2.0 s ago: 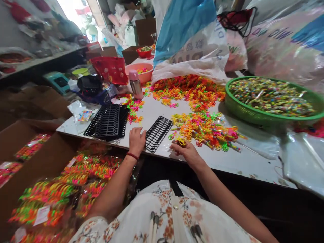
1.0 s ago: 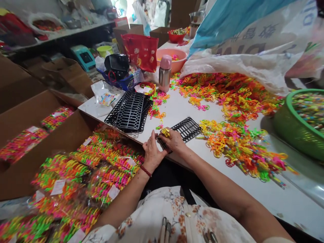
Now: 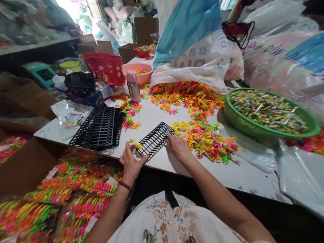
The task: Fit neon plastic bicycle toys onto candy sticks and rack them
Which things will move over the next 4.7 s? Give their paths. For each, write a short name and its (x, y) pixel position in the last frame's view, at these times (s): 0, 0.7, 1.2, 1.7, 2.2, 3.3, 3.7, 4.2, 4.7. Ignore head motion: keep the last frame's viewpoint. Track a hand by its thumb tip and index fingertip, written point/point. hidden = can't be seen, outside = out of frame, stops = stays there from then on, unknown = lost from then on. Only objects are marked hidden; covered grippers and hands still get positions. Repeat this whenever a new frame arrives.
orange bicycle candy stick: hidden (168, 142) (158, 141) (139, 143) (139, 145) hidden hidden hidden hidden
yellow bicycle candy stick: hidden hidden hidden hidden hidden (175, 127) (144, 139) (144, 145) (143, 145)
left hand: (146, 155)/(127, 141) (134, 151)/(129, 138) (133, 147)/(135, 139) (133, 147)/(134, 136) (134, 147)/(133, 134) (138, 148)/(143, 139) (137, 147)/(141, 136) (138, 147)/(140, 134) (143, 148)/(146, 137)
right hand: (165, 141)/(166, 138) (171, 149)/(171, 143) (148, 147)/(152, 147) (139, 146)/(137, 146) (140, 147)/(139, 149) (179, 132)/(177, 131) (142, 143)/(141, 144) (138, 147)/(135, 144) (188, 142)/(189, 144)

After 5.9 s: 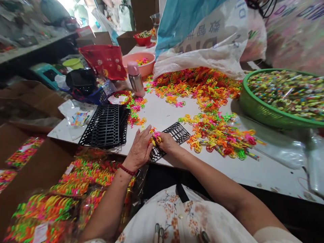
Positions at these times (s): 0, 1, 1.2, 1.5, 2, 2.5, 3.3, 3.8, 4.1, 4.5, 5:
yellow bicycle candy stick: hidden (196, 136) (172, 129) (159, 133) (160, 139) (161, 139) hidden hidden hidden hidden hidden
orange and yellow bicycle candy stick: hidden hidden hidden hidden hidden (193, 141) (160, 132) (163, 130) (162, 133) (160, 136) (164, 134)
left hand: (152, 144)/(155, 133) (157, 143)/(161, 136) (155, 142)/(161, 135) (155, 142)/(161, 134) (160, 142)/(165, 129) (159, 140)/(163, 129) (157, 140)/(160, 125) (158, 141)/(163, 126) (159, 141)/(165, 127) (161, 141)/(166, 128) (163, 139)/(167, 125)
right hand: (156, 141)/(154, 141) (199, 139)/(195, 138) (170, 135)/(169, 133) (159, 137)/(157, 137) (165, 140)/(161, 136) (201, 143)/(198, 143) (160, 136)/(158, 135) (161, 135)/(159, 135) (160, 137)/(158, 135) (161, 140)/(158, 137) (212, 133)/(208, 133)

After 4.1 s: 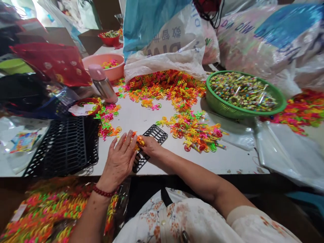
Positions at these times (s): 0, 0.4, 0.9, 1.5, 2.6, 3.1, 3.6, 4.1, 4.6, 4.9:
black plastic slotted rack: (148, 146) (151, 144) (150, 145) (149, 146) (151, 146) (153, 145) (150, 145) (146, 143) (143, 141) (146, 139)
orange bicycle candy stick: hidden hidden (180, 131) (151, 150) (140, 166) hidden hidden hidden hidden hidden
yellow bicycle candy stick: hidden hidden hidden hidden hidden (199, 133) (186, 134) (142, 152) (136, 157) (135, 158)
left hand: (135, 151)/(139, 135) (138, 151)/(141, 136) (140, 148)/(142, 133) (128, 153)/(133, 137) (134, 158)/(135, 142) (137, 164)/(145, 152) (134, 163)/(134, 147) (131, 163)/(127, 148) (132, 161)/(128, 147) (133, 161)/(138, 148)
right hand: (138, 145)/(136, 144) (140, 148)/(136, 145) (187, 132)/(184, 132) (148, 158)/(145, 155) (158, 159)/(153, 153) (200, 130)/(200, 134) (185, 136)/(182, 133) (136, 158)/(136, 157) (139, 160)/(138, 161) (137, 159)/(134, 158)

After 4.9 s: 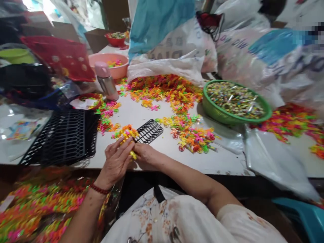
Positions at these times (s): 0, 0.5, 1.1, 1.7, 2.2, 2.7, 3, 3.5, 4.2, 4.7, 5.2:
yellow bicycle on multicolored candy stick: hidden hidden hidden (165, 133) (134, 151) (133, 151) (134, 152) (135, 153) (138, 153) (162, 138) (148, 142)
left hand: (132, 155)/(137, 143) (137, 155)/(142, 142) (134, 155)/(139, 144) (129, 157)/(131, 145) (136, 158)/(129, 137) (134, 158)/(129, 138) (136, 159)/(131, 138) (139, 161)/(132, 138) (140, 161)/(134, 138) (141, 164)/(133, 138) (146, 178)/(151, 169)
right hand: (134, 155)/(132, 154) (135, 155)/(132, 153) (184, 134)/(182, 134) (162, 141)/(161, 138) (134, 154)/(132, 157) (134, 154)/(135, 156) (135, 154)/(136, 157) (135, 154)/(135, 157) (137, 155)/(138, 157) (150, 144)/(149, 146) (148, 146)/(147, 149)

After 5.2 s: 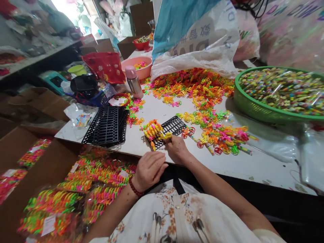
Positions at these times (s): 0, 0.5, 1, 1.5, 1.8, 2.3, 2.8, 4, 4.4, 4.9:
yellow bicycle on multicolored candy stick: (167, 136) (183, 145) (179, 151) (182, 161) (185, 166) (185, 167) (184, 163) stops
left hand: (163, 166)/(169, 158) (192, 149)/(187, 146) (183, 152)/(177, 148) (185, 159)/(179, 153) (187, 161)/(183, 158) (186, 164)/(184, 159) (182, 158)/(180, 158) (177, 159)/(178, 161) (179, 160)/(178, 162) (178, 160)/(179, 163)
right hand: (167, 140)/(165, 142) (190, 147)/(188, 150) (191, 153)/(191, 154) (202, 156)/(197, 152) (193, 160)/(191, 155) (185, 161)/(188, 161) (187, 164)/(183, 158) (183, 164)/(178, 158) (182, 164)/(179, 160) (182, 162)/(180, 161)

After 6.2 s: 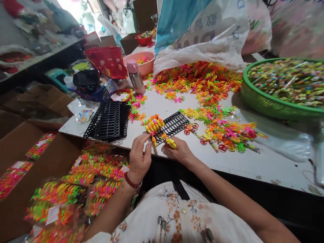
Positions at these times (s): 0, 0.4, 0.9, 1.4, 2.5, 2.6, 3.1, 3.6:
yellow bicycle on multicolored candy stick: (170, 142) (161, 138) (159, 140) (160, 141) (154, 131) (153, 131) (155, 131) (157, 132)
left hand: (152, 145)/(153, 137) (150, 140)/(155, 132) (150, 139)/(155, 128) (152, 131)/(162, 123) (152, 127)/(157, 124) stops
right hand: (166, 146)/(165, 145) (157, 141)/(156, 141) (163, 143)/(158, 144) (162, 143)/(155, 142) (155, 135)/(152, 128) (154, 135)/(151, 128) (153, 132)/(152, 126) (155, 133)/(154, 128)

